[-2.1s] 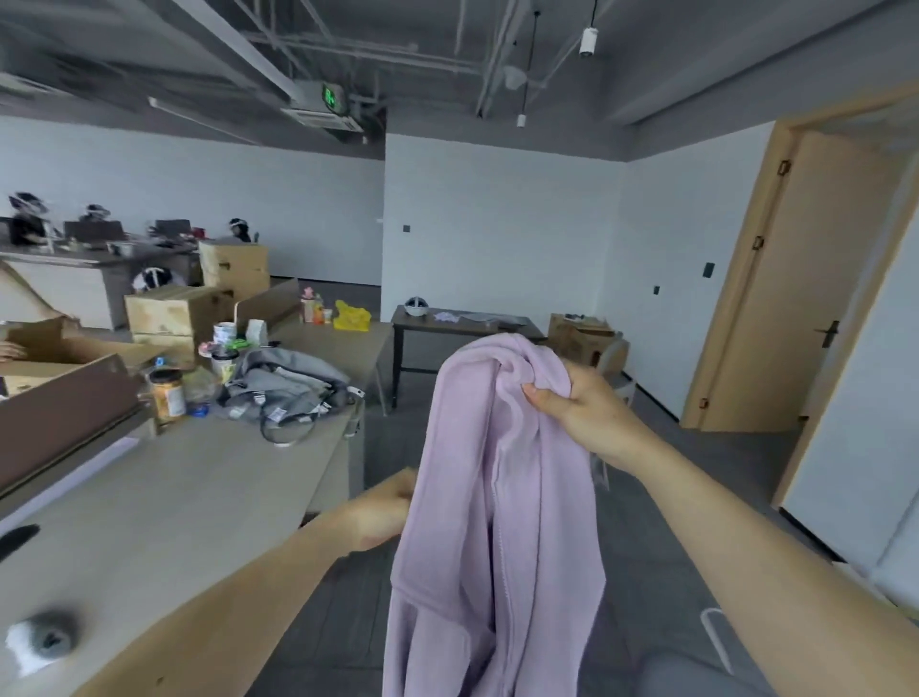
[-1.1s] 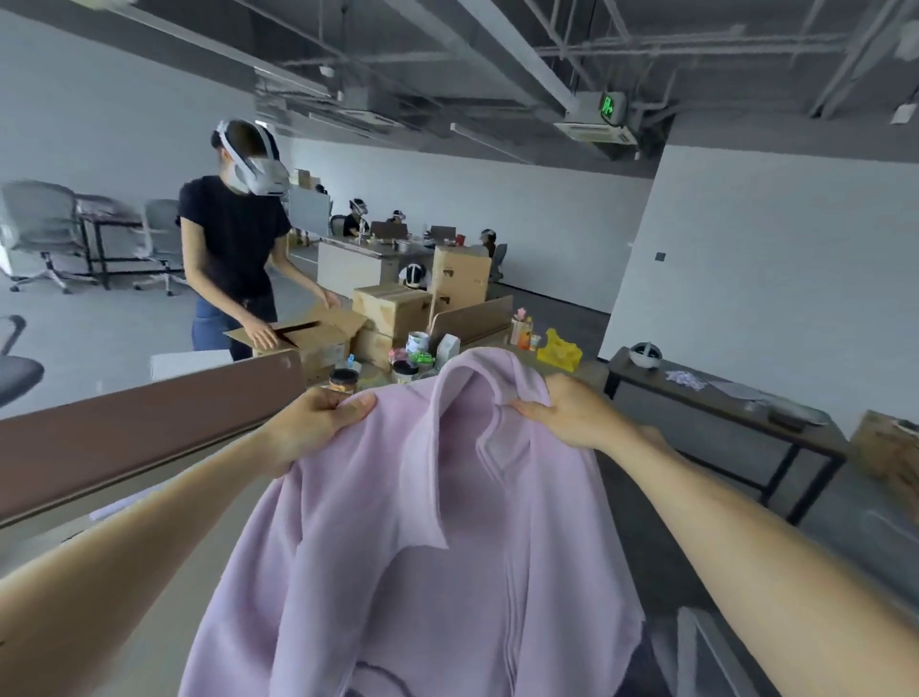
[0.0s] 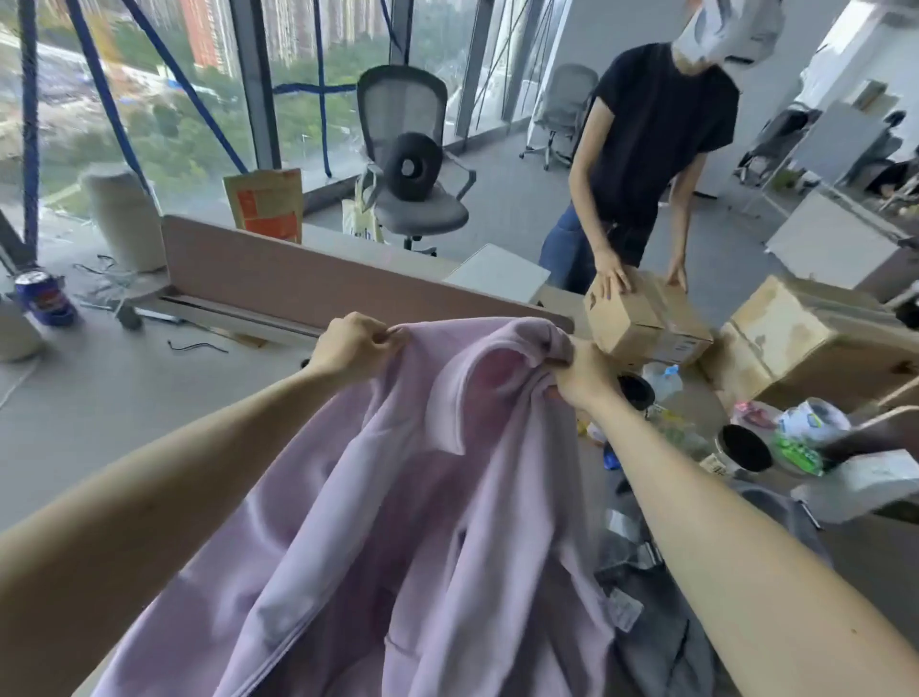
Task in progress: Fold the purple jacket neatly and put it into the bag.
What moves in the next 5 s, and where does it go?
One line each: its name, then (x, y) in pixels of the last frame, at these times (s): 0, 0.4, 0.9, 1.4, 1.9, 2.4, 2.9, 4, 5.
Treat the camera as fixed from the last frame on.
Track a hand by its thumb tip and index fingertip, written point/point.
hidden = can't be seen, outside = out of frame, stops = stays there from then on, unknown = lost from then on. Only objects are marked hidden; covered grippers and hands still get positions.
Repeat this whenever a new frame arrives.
purple zip-up fleece jacket: (424, 525) (412, 561) (385, 558) (387, 554) (442, 550) (450, 548) (452, 548) (469, 554) (463, 535)
left hand: (401, 327)/(367, 357) (379, 383)/(374, 405) (320, 568)/(308, 538) (299, 571)/(288, 582) (386, 536)/(363, 547) (416, 692)/outside (457, 686)/outside (481, 684)/(488, 684) (485, 667)/(473, 683)
right hand: (555, 366)/(542, 356) (494, 431)/(489, 428) (447, 594)/(465, 573) (501, 625)/(504, 635) (631, 582)/(636, 558) outside outside outside/(489, 675) (487, 664)/(487, 652)

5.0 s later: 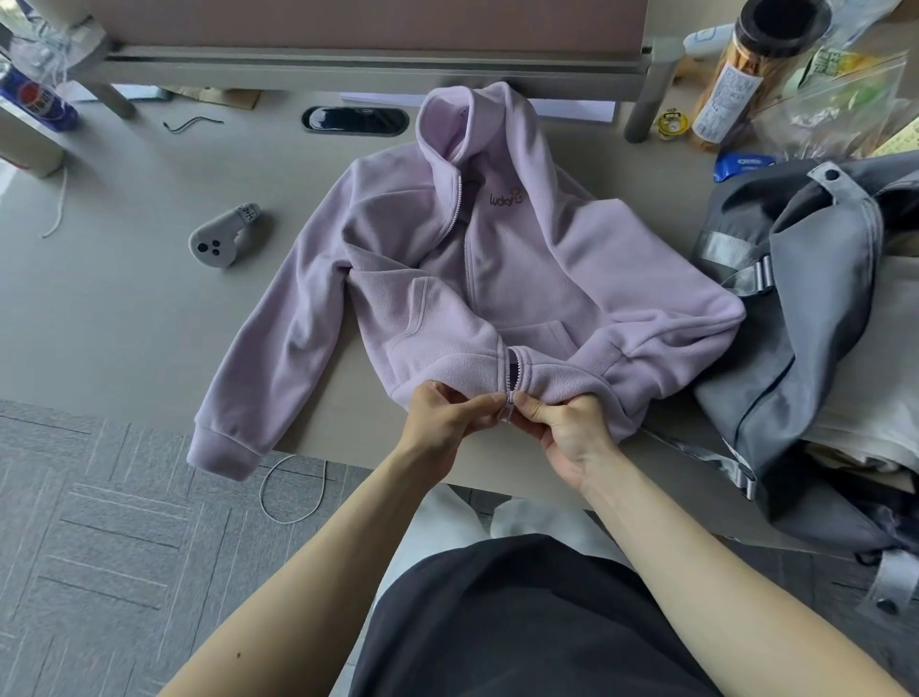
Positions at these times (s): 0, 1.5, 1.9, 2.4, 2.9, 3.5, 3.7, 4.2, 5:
purple zip-up fleece jacket: (474, 273) (465, 293) (460, 313) (462, 314) (458, 334) (459, 321) (455, 299) (459, 269) (443, 265)
left hand: (506, 402)/(495, 415) (496, 412)/(502, 432) (470, 461)/(470, 488) (501, 381)/(450, 397) (452, 428)/(410, 444) (460, 281)/(437, 295) (446, 304)/(422, 318) (482, 171)/(451, 196) (463, 219)/(428, 233)
right hand: (510, 399)/(510, 389) (492, 397)/(496, 407) (508, 340)/(516, 355) (481, 353)/(490, 364) (486, 250)/(500, 264) (486, 206)/(498, 220) (492, 151)/(501, 167) (497, 112)/(506, 125) (505, 83)/(506, 84)

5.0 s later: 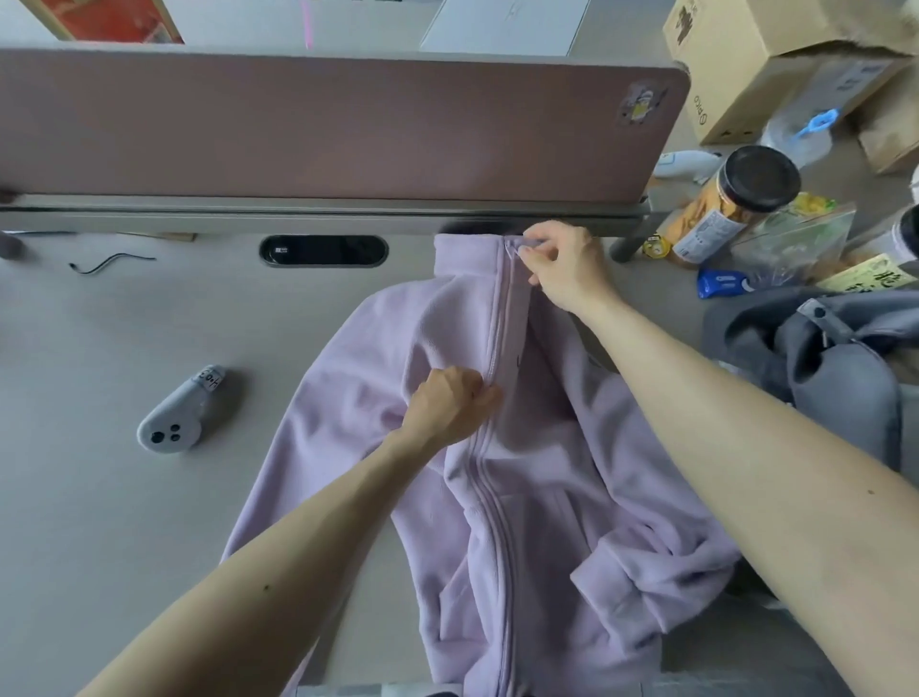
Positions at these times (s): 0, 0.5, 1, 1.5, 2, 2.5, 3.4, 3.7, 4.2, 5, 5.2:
purple zip-up fleece jacket: (488, 453) (511, 490) (551, 516) (668, 501) (629, 417) (609, 424) (552, 505) (518, 488) (525, 537) (552, 571) (545, 563)
left hand: (493, 387)/(458, 409) (523, 453)/(505, 415) (674, 487)/(631, 452) (890, 441)/(829, 356) (907, 420)/outside (902, 447)/(904, 389) outside/(489, 613) outside/(458, 630) outside outside outside
right hand: (526, 250)/(523, 248) (602, 534)/(613, 480) (815, 518)/(814, 512) outside outside outside outside/(663, 623) outside/(629, 615) (715, 679)/(713, 659) outside/(763, 669) outside/(713, 664)

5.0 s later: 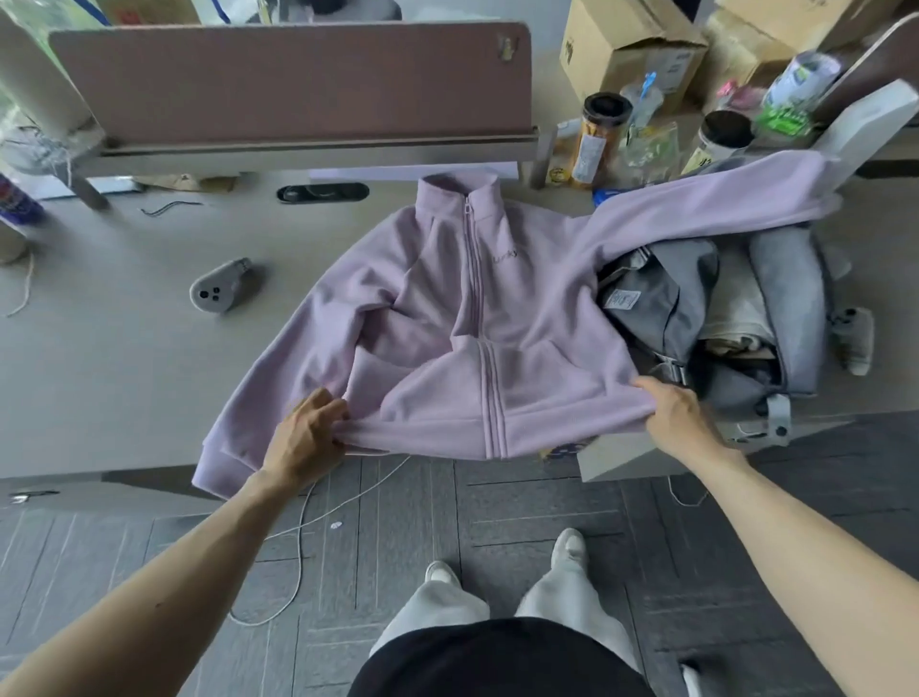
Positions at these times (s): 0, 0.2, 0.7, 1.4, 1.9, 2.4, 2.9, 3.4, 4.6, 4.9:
purple zip-up fleece jacket: (481, 323) (480, 333) (474, 331) (472, 320) (470, 296) (470, 308) (464, 306) (432, 292) (420, 265) (467, 298)
left hand: (329, 445)/(342, 427) (352, 467)/(362, 459) (367, 396)/(370, 389) (358, 273)/(344, 279) (356, 229)/(353, 220) (380, 241)/(372, 228) (247, 343)/(208, 344) (134, 347)/(119, 353) (420, 143)/(415, 128) (451, 209)/(441, 200)
right hand: (663, 416)/(636, 382) (636, 441)/(612, 406) (560, 388)/(566, 374) (487, 303)/(492, 283) (490, 301)/(494, 274) (489, 300)/(494, 275) (460, 288)/(469, 273) (355, 334)/(360, 301) (402, 158)/(411, 141) (489, 238)/(486, 234)

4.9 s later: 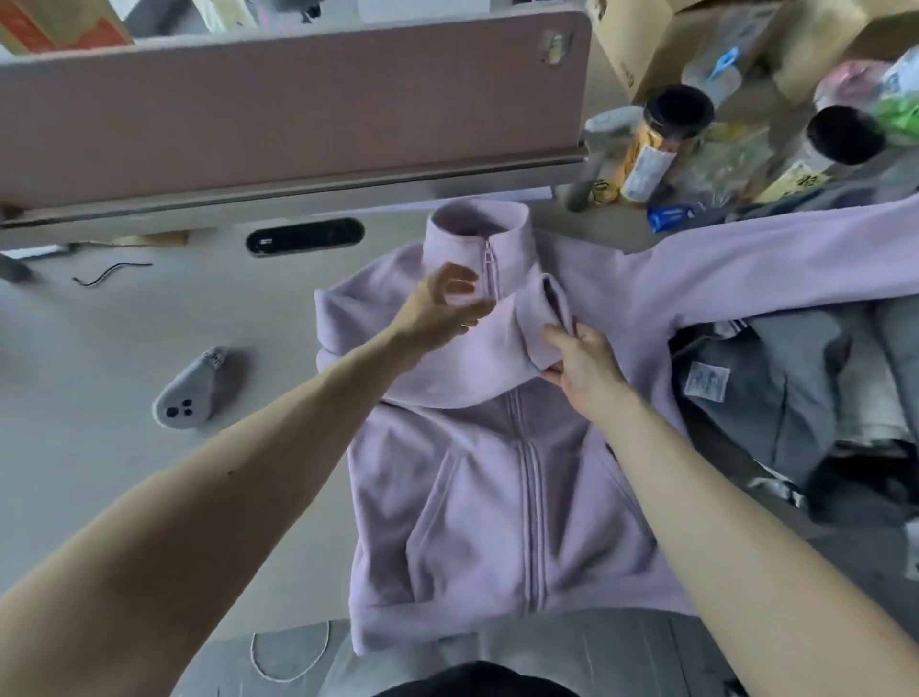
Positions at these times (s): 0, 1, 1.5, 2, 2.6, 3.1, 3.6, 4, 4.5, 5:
purple zip-up fleece jacket: (517, 417) (516, 430) (523, 441) (526, 461) (506, 493) (506, 466) (504, 439) (504, 433) (521, 427) (521, 427)
left hand: (491, 305)/(472, 284) (404, 668)/(383, 563) (321, 621)/(324, 586) (234, 641)/(246, 575) (331, 691)/(340, 651) (436, 524)/(437, 486) (479, 464)/(463, 411) (501, 374)/(490, 350) (528, 386)/(527, 330) (666, 403)/(674, 348)
right hand: (542, 332)/(535, 321) (628, 601)/(658, 529) (733, 580)/(729, 547) (848, 581)/(810, 544) (708, 639)/(680, 615) (578, 530)/(568, 487) (550, 490)/(552, 433) (551, 401)/(565, 400) (619, 419)/(617, 398) (850, 454)/(841, 432)

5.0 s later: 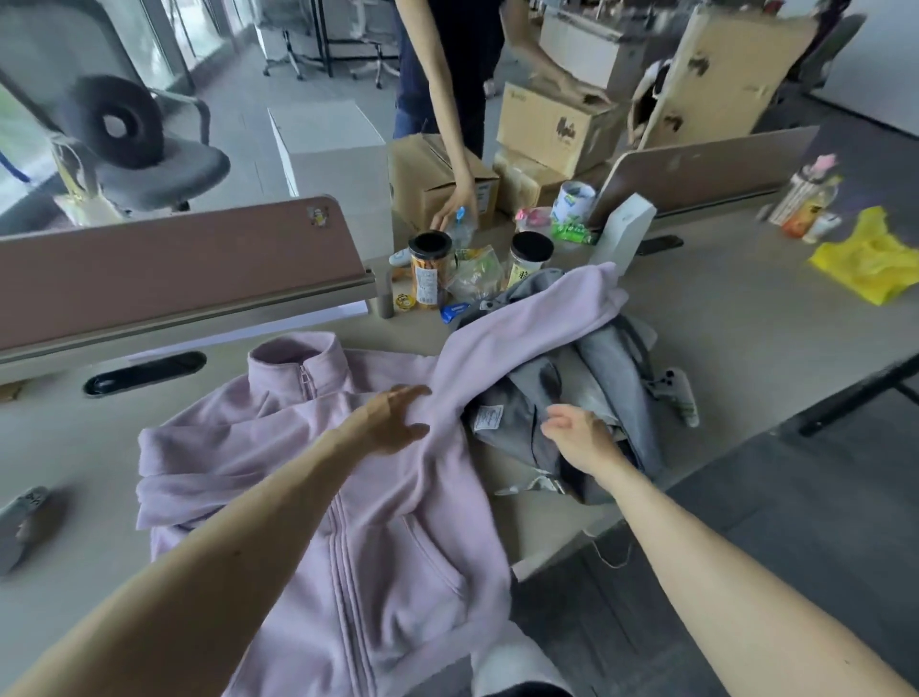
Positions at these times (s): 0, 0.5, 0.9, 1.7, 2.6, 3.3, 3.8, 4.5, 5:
purple zip-up fleece jacket: (345, 510) (345, 510) (357, 431) (345, 430) (378, 427) (407, 418) (422, 412) (338, 507) (361, 525)
left hand: (425, 426)/(426, 388) (540, 365)/(541, 336) (563, 337)/(563, 304) (584, 327)/(581, 294) (626, 279)/(593, 261) (590, 217)/(576, 230) (595, 187)/(574, 192) (227, 370)/(225, 355) (182, 481)/(164, 476)
right hand: (545, 430)/(547, 420) (630, 339)/(625, 340) (616, 300)/(614, 323) (600, 308)/(597, 313) (631, 260)/(607, 266) (617, 236)/(630, 199) (643, 237)/(648, 204) (354, 358)/(348, 327) (387, 474)/(385, 439)

